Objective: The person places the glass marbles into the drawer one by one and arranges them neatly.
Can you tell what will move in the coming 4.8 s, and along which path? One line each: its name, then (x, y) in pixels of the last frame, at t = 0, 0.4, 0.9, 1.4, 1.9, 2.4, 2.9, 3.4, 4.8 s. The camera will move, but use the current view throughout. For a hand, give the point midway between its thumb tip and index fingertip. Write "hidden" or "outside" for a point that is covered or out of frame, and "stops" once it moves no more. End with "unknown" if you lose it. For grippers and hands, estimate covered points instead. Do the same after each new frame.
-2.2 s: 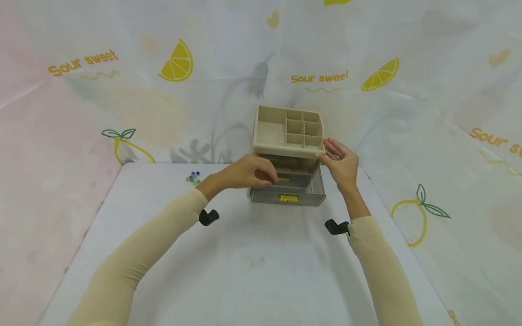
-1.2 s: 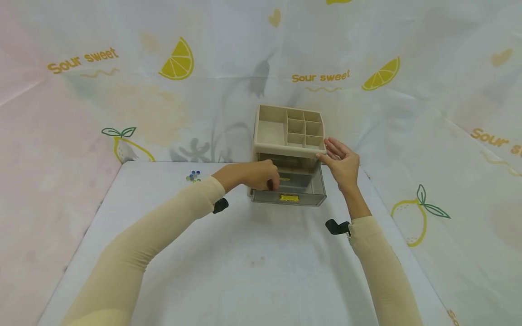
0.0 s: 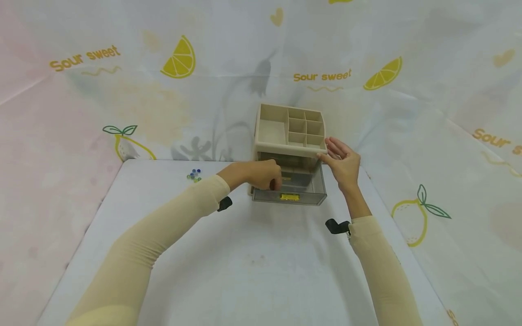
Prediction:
left hand: (268, 190) (273, 190) (278, 186) (253, 156) (222, 157) (202, 163) (190, 171) (185, 177) (181, 180)

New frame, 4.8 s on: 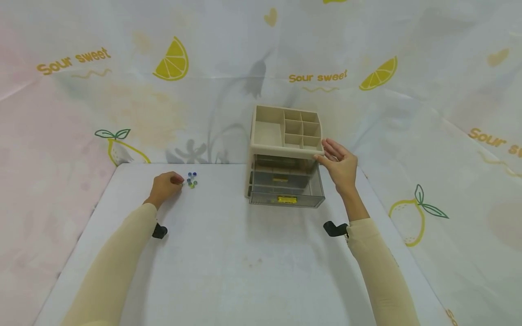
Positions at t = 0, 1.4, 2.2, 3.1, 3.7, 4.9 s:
dark green glass marble: (182, 181) (198, 173) (224, 168) (246, 165) (254, 167) (269, 185)
left hand: (176, 184) (193, 172) (217, 168) (239, 166) (247, 167) (265, 188)

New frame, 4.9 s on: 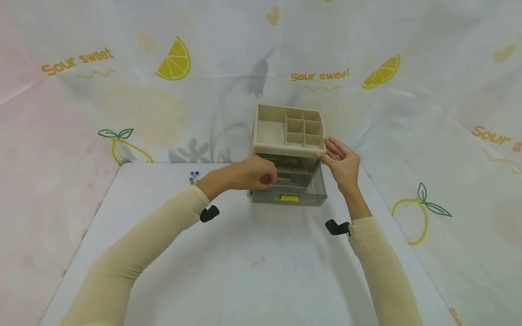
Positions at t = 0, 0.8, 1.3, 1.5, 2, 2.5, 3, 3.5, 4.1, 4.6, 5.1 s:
left hand: (267, 187) (269, 189) (267, 189) (266, 189) (263, 190) (265, 191) (270, 179) (236, 158) (196, 170) (188, 178) (186, 181)

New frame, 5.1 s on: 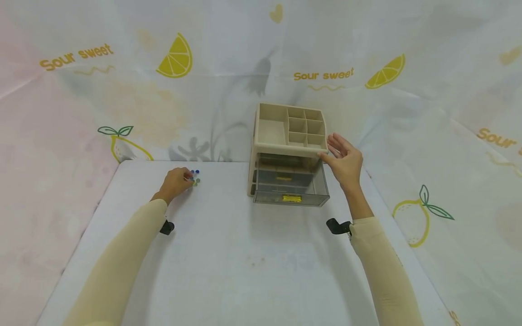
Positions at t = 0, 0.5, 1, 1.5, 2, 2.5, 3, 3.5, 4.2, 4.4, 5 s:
pale clear glass marble: (192, 181) (192, 181) (194, 181) (194, 182) (191, 182) (195, 177) (206, 174) (220, 168) (235, 166) (241, 166) (257, 164)
left hand: (186, 180) (186, 180) (189, 181) (189, 182) (185, 183) (187, 179) (201, 173) (214, 168) (229, 165) (234, 164) (250, 162)

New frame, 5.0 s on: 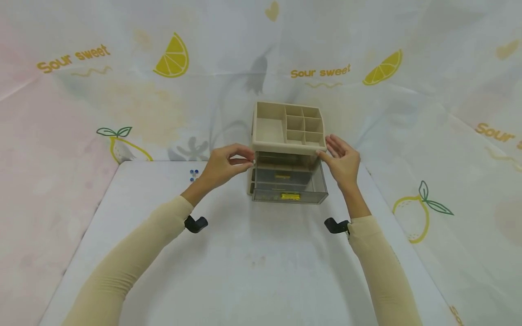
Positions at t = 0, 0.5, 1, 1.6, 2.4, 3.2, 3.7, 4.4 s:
pale clear glass marble: (254, 162) (270, 167) (282, 178) (285, 188) (283, 190) hidden hidden hidden
left hand: (248, 160) (265, 167) (278, 180) (282, 190) (278, 193) (280, 191) (273, 163) (217, 155)

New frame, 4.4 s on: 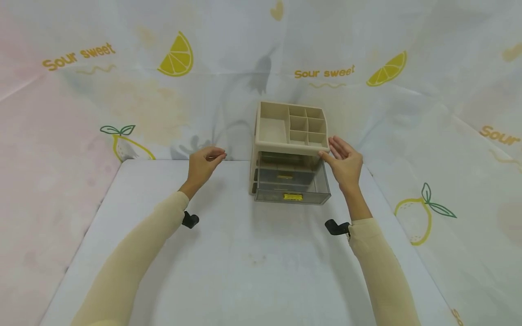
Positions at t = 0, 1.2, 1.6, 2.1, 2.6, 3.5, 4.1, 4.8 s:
yellow-green glass marble: (206, 180) (206, 180) (207, 180) (210, 177) (218, 165) (255, 153) (273, 170) (280, 182)
left hand: (220, 154) (202, 178) (203, 181) (205, 177) (213, 165) (248, 155) (268, 172) (274, 187)

